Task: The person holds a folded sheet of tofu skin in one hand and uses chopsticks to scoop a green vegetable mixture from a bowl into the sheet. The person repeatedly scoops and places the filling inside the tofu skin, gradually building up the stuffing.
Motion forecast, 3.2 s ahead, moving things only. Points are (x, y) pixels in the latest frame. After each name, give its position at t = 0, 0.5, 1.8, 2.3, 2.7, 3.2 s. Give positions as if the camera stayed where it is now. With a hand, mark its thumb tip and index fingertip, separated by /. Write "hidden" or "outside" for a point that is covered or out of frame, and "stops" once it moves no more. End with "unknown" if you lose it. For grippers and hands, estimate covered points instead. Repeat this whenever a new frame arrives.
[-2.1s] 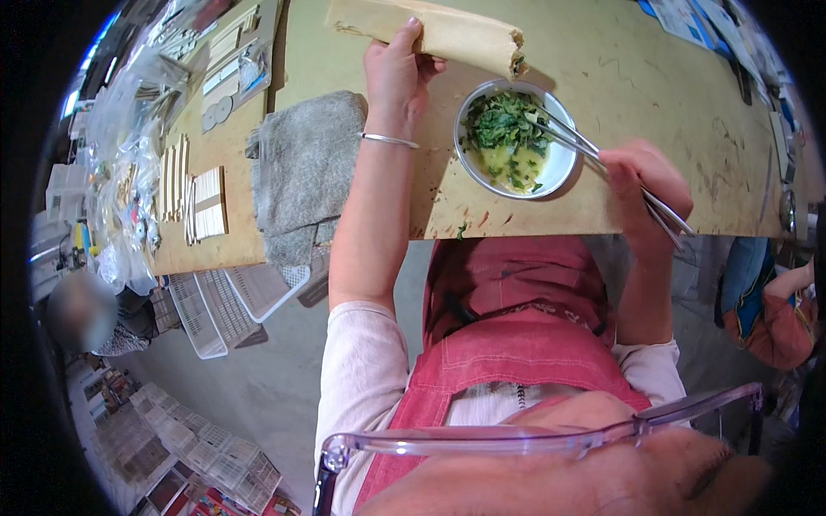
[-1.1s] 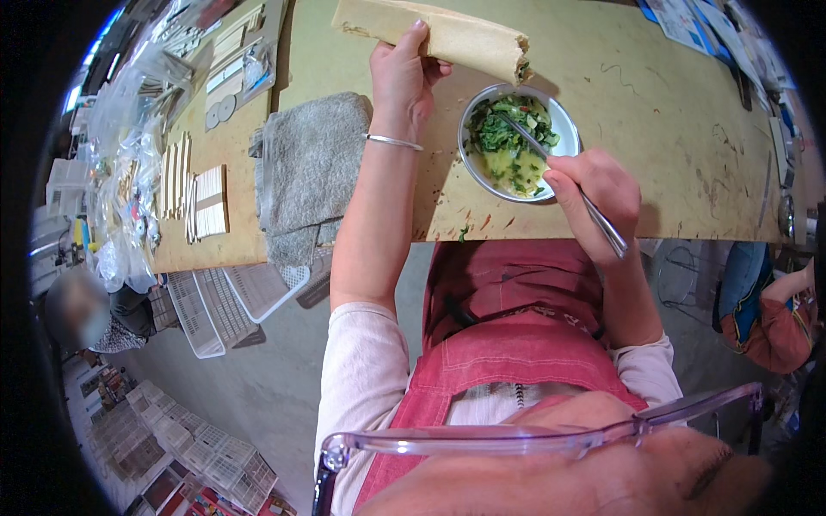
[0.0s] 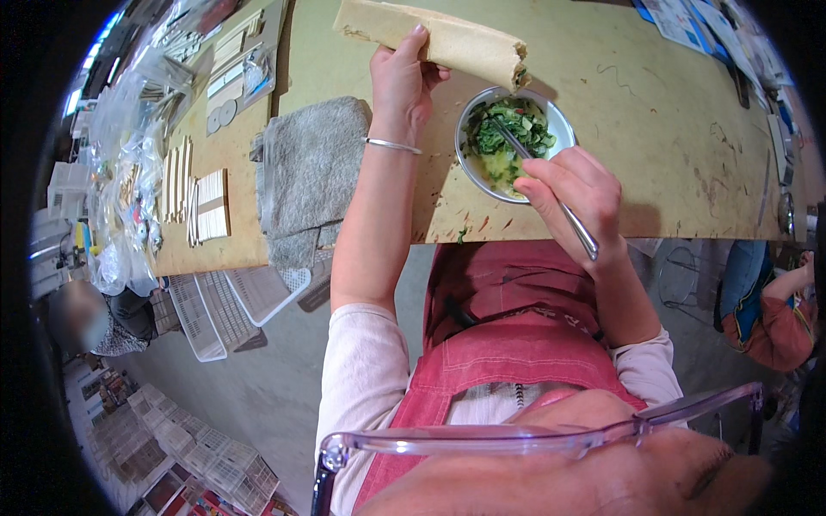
folded beige tofu skin sheet: (434, 39) (435, 39) (430, 37) (432, 39) (447, 45) (467, 58)
pair of metal chopsticks: (549, 188) (583, 201) (571, 181) (602, 200) (621, 178) (610, 112)
left hand: (419, 28)/(427, 32) (415, 37)/(419, 34) (410, 41)/(416, 35) (419, 27)/(427, 32) (431, 28)/(437, 33) (458, 41)/(459, 35)
right hand: (526, 184)/(532, 167) (569, 200)/(577, 190) (549, 193)/(561, 176) (593, 194)/(599, 189) (662, 171)/(632, 178) (661, 108)/(626, 111)

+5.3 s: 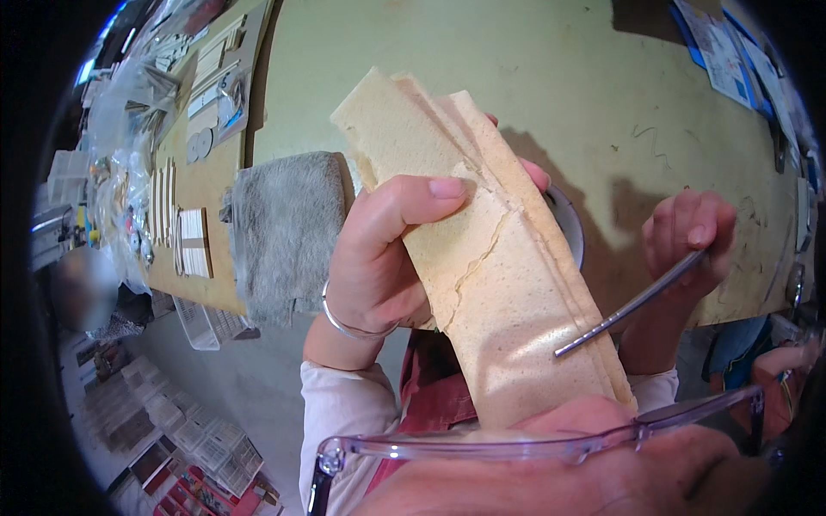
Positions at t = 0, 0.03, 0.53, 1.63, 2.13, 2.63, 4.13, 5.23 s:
folded beige tofu skin sheet: (488, 258) (488, 257) (475, 247) (452, 104) (463, 101) (462, 116) stops
pair of metal chopsticks: (635, 303) (635, 303) (631, 302) (680, 228) (626, 358) (589, 351) (597, 333) (594, 341)
left hand: (446, 189)/(498, 125) (444, 189)/(497, 125) (425, 177)/(482, 108) (389, 79)/(417, 65) (399, 86)/(418, 74) (392, 99)/(416, 79) stops
right hand: (734, 204)/(700, 247) (734, 204)/(701, 246) (730, 200)/(700, 241) (733, 221)/(706, 232) (629, 337)/(627, 333) (561, 328)/(571, 325) (593, 308)/(585, 304) (593, 311)/(582, 316)

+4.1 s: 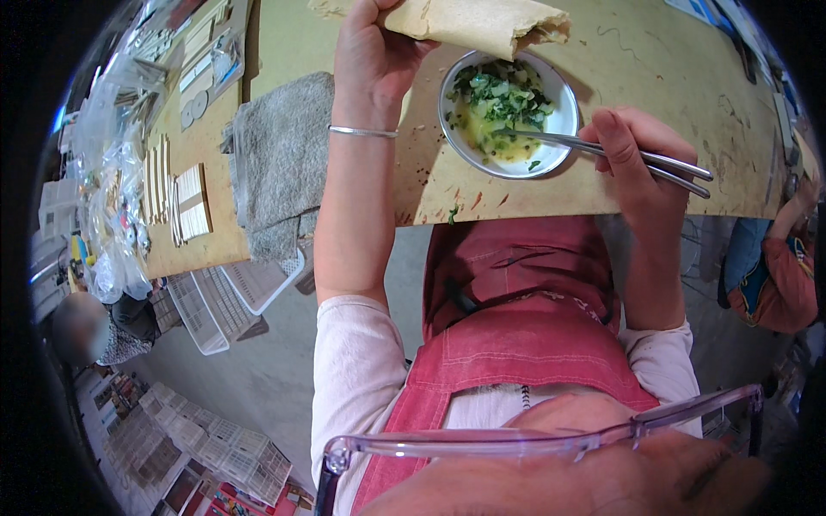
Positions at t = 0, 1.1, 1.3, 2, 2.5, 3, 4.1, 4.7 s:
pair of metal chopsticks: (609, 152) (609, 159) (598, 153) (612, 161) (631, 150) (634, 140) (628, 139) (618, 136)
right hand: (596, 117)/(589, 133) (596, 117)/(590, 145) (582, 111)/(575, 138) (600, 118)/(591, 148) (619, 104)/(612, 137) (626, 93)/(616, 125) (620, 91)/(611, 127) (608, 91)/(596, 121)

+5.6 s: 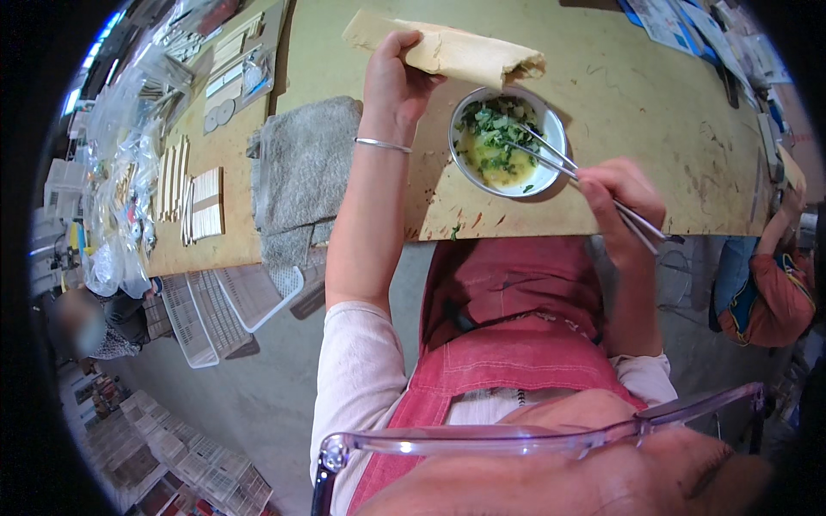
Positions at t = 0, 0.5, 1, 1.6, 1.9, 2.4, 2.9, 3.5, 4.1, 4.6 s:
pair of metal chopsticks: (589, 183) (587, 173) (582, 179) (594, 180) (587, 174) (612, 149) (615, 138) (638, 124) (637, 127) (644, 146)
clump of chopped greens: hidden hidden hidden hidden hidden (518, 111) (530, 103) (554, 76) stops
left hand: (412, 33)/(428, 30) (408, 31)/(419, 31) (410, 31)/(426, 29) (412, 32)/(430, 31) (413, 33)/(433, 30) (415, 33)/(433, 32) (416, 38)/(436, 33) (428, 30)/(442, 29) stops
right hand: (586, 181)/(585, 177) (576, 181)/(585, 169) (571, 197)/(581, 181) (588, 193)/(593, 178) (576, 178)/(578, 166) (648, 146)/(618, 145) (661, 141)/(633, 141) (684, 134)/(660, 133) (680, 134)/(653, 131) (686, 151)/(651, 142)

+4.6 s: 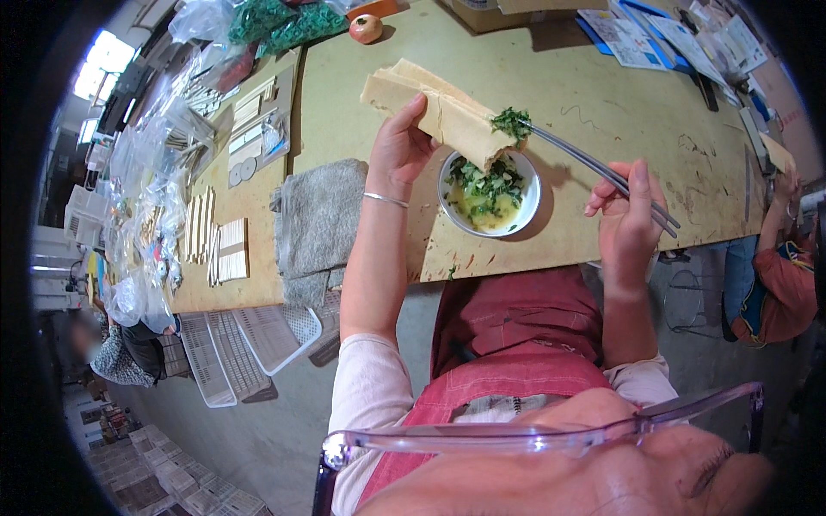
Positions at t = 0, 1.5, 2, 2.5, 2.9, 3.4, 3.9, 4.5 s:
folded beige tofu skin sheet: (443, 112) (438, 113) (446, 122) (457, 142) (471, 163) (480, 162) (481, 166) (447, 147)
pair of metal chopsticks: (604, 172) (599, 184) (578, 147) (556, 131) (590, 187) (581, 187) (581, 190) (569, 145)
left hand: (418, 97)/(428, 91) (414, 97)/(426, 92) (428, 99)/(440, 99) (439, 111)/(467, 111) (466, 119)/(486, 111) (484, 127)/(505, 121) (486, 129)/(502, 125) (420, 110)/(447, 111)
right hand: (643, 167)/(611, 167) (634, 181)/(607, 182) (610, 124)/(581, 137) (588, 87)/(574, 110) (633, 116)/(616, 147) (637, 121)/(614, 145) (634, 120)/(611, 144) (612, 93)/(594, 111)

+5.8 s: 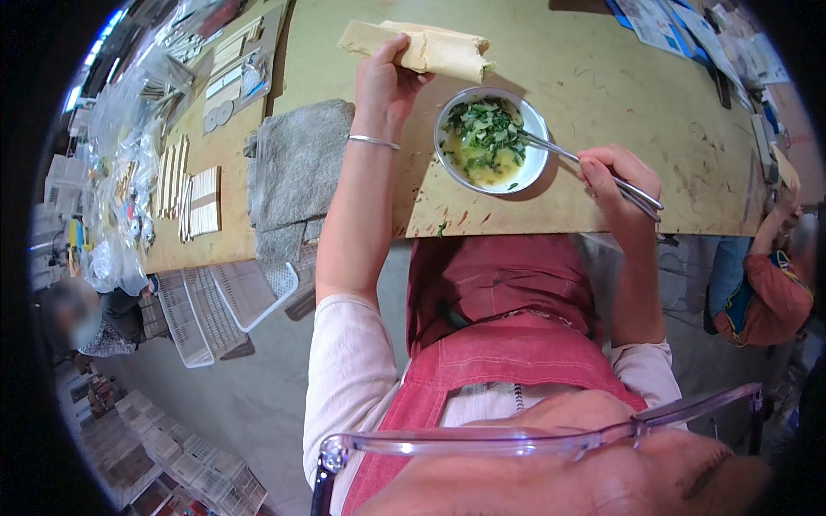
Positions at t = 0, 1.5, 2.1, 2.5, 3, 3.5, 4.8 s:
pair of metal chopsticks: (592, 168) (576, 170) (584, 176) (556, 170) (569, 178) (569, 168) (546, 168)
right hand: (583, 161)/(585, 164) (586, 165)/(579, 164) (584, 169)/(585, 169) (550, 169)/(554, 162) (568, 172)/(570, 170) (564, 166)/(567, 163) (541, 165)/(541, 159)

